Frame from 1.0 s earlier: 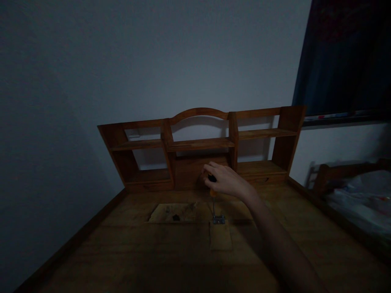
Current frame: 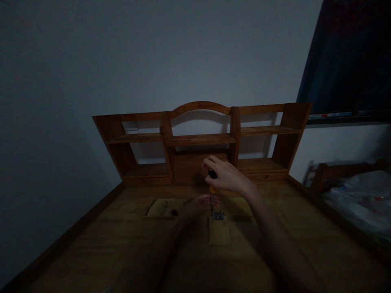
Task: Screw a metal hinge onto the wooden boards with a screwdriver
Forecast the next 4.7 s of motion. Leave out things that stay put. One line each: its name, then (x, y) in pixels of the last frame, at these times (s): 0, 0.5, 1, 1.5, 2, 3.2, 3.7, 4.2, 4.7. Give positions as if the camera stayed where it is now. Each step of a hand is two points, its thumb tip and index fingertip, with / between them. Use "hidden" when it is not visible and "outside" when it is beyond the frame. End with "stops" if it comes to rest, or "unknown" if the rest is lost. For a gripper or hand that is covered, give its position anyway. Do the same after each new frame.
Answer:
left hand: (214, 201)/(215, 198) (213, 214)/(216, 208) stops
right hand: (209, 176)/(205, 171) (209, 176)/(205, 169) (210, 176)/(201, 164) (210, 176)/(199, 162) (211, 176)/(201, 163) (208, 175)/(203, 163) (206, 174)/(208, 169) (206, 173)/(208, 168) (206, 174)/(206, 165)

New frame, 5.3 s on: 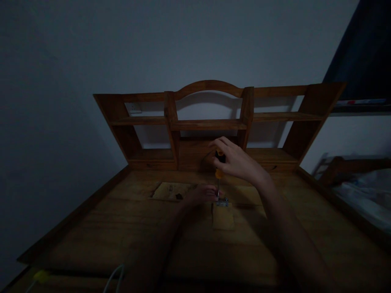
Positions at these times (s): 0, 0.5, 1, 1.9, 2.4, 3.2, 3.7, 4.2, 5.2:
yellow and black screwdriver: (219, 173) (219, 173) (219, 173) (217, 172) (218, 170) (220, 170) (220, 170) (219, 164) (286, 131)
right hand: (215, 158)/(208, 148) (216, 159)/(208, 147) (217, 161)/(208, 150) (216, 163)/(211, 154) (215, 161)/(207, 144) (217, 157)/(213, 144) (215, 156)/(212, 147) (218, 154)/(213, 143) (297, 116)/(314, 94)

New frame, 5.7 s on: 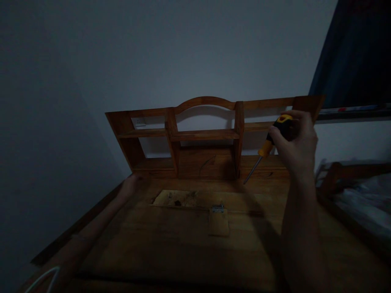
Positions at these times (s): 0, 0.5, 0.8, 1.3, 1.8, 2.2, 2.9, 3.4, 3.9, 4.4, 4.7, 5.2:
yellow and black screwdriver: (269, 142) (232, 173) (227, 177) (225, 179) (225, 179) (226, 179) (224, 179) (221, 179) stops
right hand: (271, 130)/(282, 114) (232, 163)/(233, 156) (223, 166)/(226, 161) (220, 167)/(223, 163) (220, 167)/(224, 164) (221, 168)/(226, 164) (223, 171)/(222, 167) (218, 172)/(220, 164) stops

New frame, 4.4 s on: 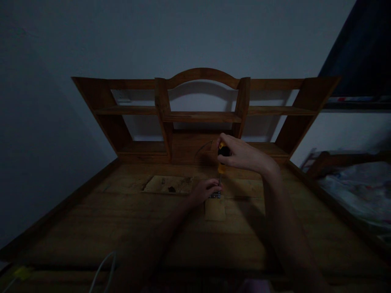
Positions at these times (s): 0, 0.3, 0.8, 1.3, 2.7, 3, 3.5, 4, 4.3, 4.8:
left hand: (222, 188)/(223, 188) (222, 188)/(221, 188) (221, 183)/(220, 187) (213, 174)/(221, 185) (219, 182)/(221, 188) stops

